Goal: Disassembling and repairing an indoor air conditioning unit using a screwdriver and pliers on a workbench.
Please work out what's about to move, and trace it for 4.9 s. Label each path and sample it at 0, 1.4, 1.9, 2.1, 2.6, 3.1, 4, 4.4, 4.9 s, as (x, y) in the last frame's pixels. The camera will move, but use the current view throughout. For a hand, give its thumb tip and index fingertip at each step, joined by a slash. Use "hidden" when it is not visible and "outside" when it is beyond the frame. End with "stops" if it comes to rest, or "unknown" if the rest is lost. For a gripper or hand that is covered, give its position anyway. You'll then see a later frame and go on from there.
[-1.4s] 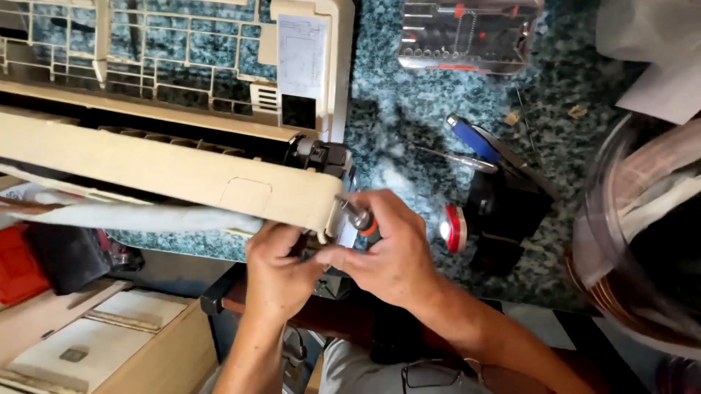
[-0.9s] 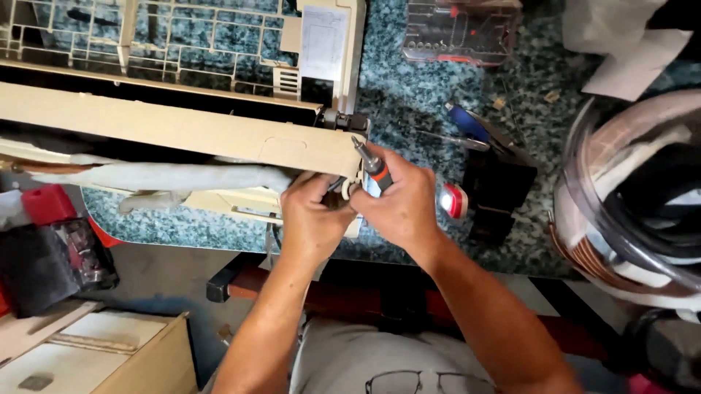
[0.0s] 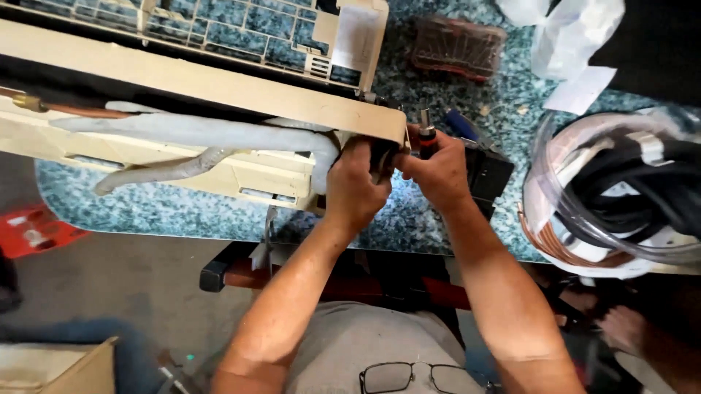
cream indoor air conditioner unit: (197, 126) (196, 148) (176, 143) (198, 139) (203, 142) (199, 141) (198, 140) stops
left hand: (390, 165)/(377, 135) (361, 184)/(370, 175) (384, 176)/(384, 177) (386, 179)/(388, 180) (389, 191)/(389, 172) (390, 182)/(383, 180) (389, 182)/(382, 186) (390, 183)/(384, 181) (393, 181)/(385, 180)
right hand: (394, 157)/(404, 138) (395, 156)/(410, 152) (385, 157)/(400, 143) (393, 161)/(405, 148) (390, 161)/(403, 140) (393, 161)/(406, 139) (389, 168)/(405, 153) (399, 165)/(407, 155) (394, 166)/(409, 139)

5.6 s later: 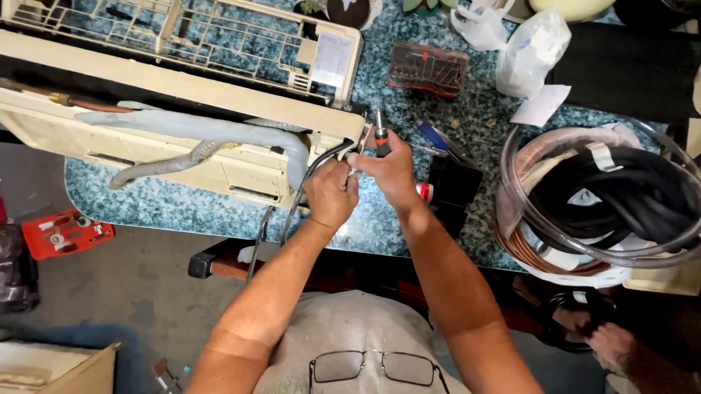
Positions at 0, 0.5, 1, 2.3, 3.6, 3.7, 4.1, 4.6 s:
cream indoor air conditioner unit: (181, 124) (179, 125) (179, 125) (204, 129) (188, 127) stops
left hand: (354, 174)/(348, 173) (354, 176)/(349, 174) (356, 173)/(350, 168) (325, 177)/(332, 161) (361, 172)/(351, 167) (350, 175)/(349, 167) (350, 180)/(345, 163) (358, 187)/(354, 164)
right hand: (347, 155)/(364, 138) (348, 153)/(369, 140) (353, 157)/(373, 139) (392, 121)/(381, 142) (376, 118)/(377, 136) (374, 121)/(373, 139) (375, 120)/(368, 141) (376, 123)/(373, 135)

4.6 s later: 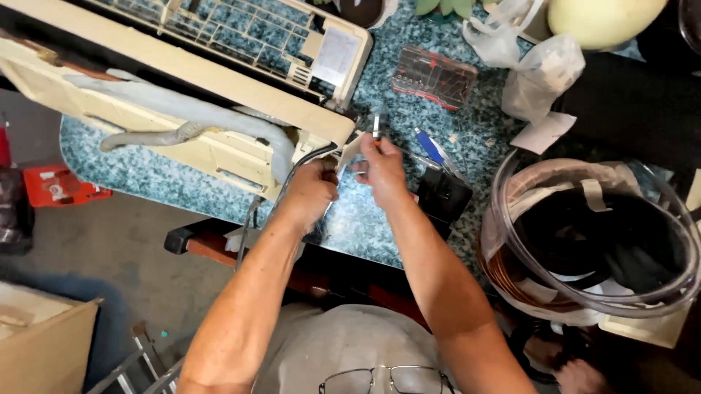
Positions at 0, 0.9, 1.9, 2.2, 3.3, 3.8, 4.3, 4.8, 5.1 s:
orange and black screwdriver: (376, 142) (312, 206) (299, 186) (301, 191) (297, 200) (302, 205) (306, 233) (330, 247) (337, 251)
cream indoor air conditioner unit: (177, 109) (161, 102) (176, 99) (177, 103) (163, 100) (161, 100) (162, 107) (151, 97) (152, 99)
left hand: (339, 194)/(340, 170) (352, 134)/(342, 124) (344, 135)/(337, 129) (344, 138)/(338, 130) (336, 187)/(354, 181) (340, 189)/(353, 186) (337, 187)/(351, 181) (315, 180)/(368, 157) (329, 179)/(321, 147)
right hand: (366, 133)/(363, 144) (316, 197)/(306, 198) (307, 184)/(295, 181) (308, 192)/(296, 186) (306, 201)/(291, 199) (307, 204)/(299, 202) (300, 234)/(305, 229) (316, 264)/(332, 242) (324, 245)/(339, 242)

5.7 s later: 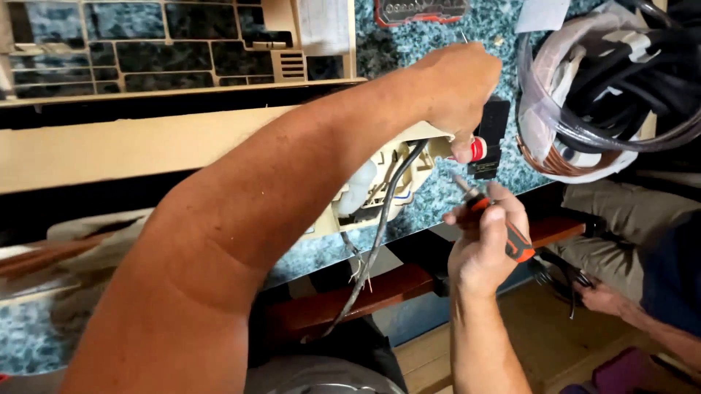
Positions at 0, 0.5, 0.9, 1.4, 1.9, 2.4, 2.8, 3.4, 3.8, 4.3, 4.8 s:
orange and black screwdriver: (493, 217) (463, 168) (469, 154) (470, 156) (495, 196) (442, 220) (426, 220) (415, 211) (406, 204) (401, 192) (399, 190)
cream indoor air conditioner unit: (175, 181) (182, 161) (212, 162) (220, 167) (222, 167) (230, 167) (234, 165) (230, 162) (225, 150) (231, 145) (226, 147)
left hand: (465, 170)/(449, 116) (458, 164)/(453, 114) (457, 161)/(451, 131) (450, 159)/(453, 130) (440, 160)/(454, 148) (442, 165)/(453, 144) (442, 165)/(455, 148) (440, 164)/(450, 139) (439, 160)/(442, 141) (437, 155)/(444, 128) (443, 161)/(448, 123)
right hand: (496, 209)/(491, 189) (439, 162)/(460, 138) (436, 162)/(452, 138) (439, 159)/(459, 146) (511, 211)/(505, 184) (427, 212)/(449, 202) (415, 210)/(427, 212) (410, 200)/(420, 191) (401, 196)/(412, 183) (410, 211)/(418, 196) (411, 202)/(405, 190)

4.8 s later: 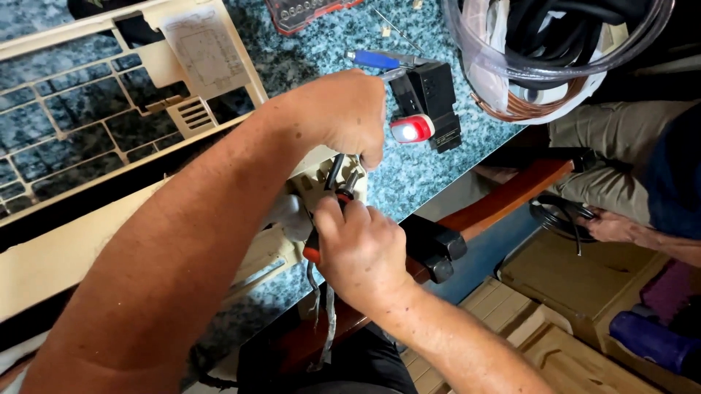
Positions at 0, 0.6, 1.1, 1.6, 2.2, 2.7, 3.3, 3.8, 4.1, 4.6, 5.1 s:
orange and black screwdriver: (331, 217) (332, 217) (330, 221) (333, 221) (355, 236) (405, 282) (371, 278) (371, 287) (369, 287) (385, 290) (468, 153)
cream indoor air conditioner unit: (109, 252) (92, 265) (96, 262) (97, 260) (93, 262) (54, 323) (130, 356) (120, 329) (104, 334) (67, 356) (94, 321)
left hand: (368, 171)/(349, 137) (357, 172)/(347, 136) (363, 170)/(347, 136) (360, 167)/(347, 128) (367, 172)/(348, 125) (418, 34)/(343, 46) (339, 196)/(337, 201) (332, 150)/(323, 153) (331, 155)/(323, 158) (331, 169)/(328, 192) (348, 178)/(324, 182)
right hand: (349, 224)/(336, 216) (349, 236)/(350, 225) (346, 225)/(334, 224) (331, 255)/(341, 218) (338, 230)/(339, 215) (385, 284)/(392, 270) (357, 283)/(362, 270) (355, 288)/(367, 276) (354, 289)/(365, 275) (368, 285)/(374, 269) (468, 153)/(468, 147)

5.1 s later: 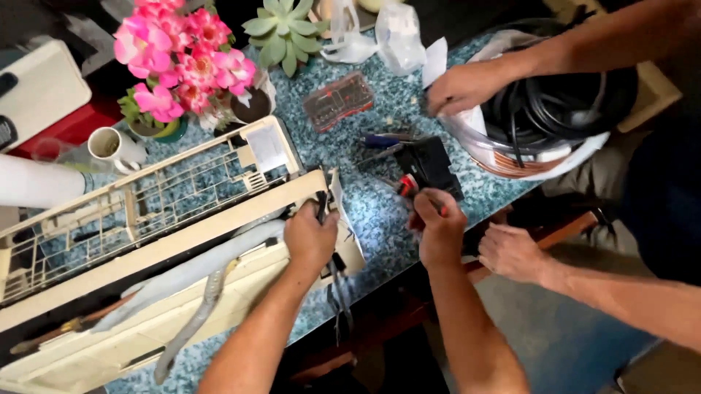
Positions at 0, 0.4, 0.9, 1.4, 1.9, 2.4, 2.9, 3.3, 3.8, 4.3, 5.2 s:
orange and black screwdriver: (422, 197) (378, 161) (360, 169) (358, 169) (358, 166) (367, 150) (340, 167) (342, 168) (396, 169) (383, 208) (410, 202)
cream indoor air conditioner unit: (181, 285) (219, 260) (224, 251) (229, 243) (228, 245) (226, 248) (219, 246) (222, 249) (242, 248) (223, 258) (207, 266)
right hand: (418, 196)/(424, 194) (380, 150)/(380, 159) (368, 156)/(369, 162) (367, 158)/(365, 162) (361, 163)/(363, 160) (368, 139)/(365, 145) (320, 167)/(323, 175) (322, 169)/(324, 171) (379, 164)/(380, 170) (378, 205)/(380, 189) (414, 165)/(415, 166)

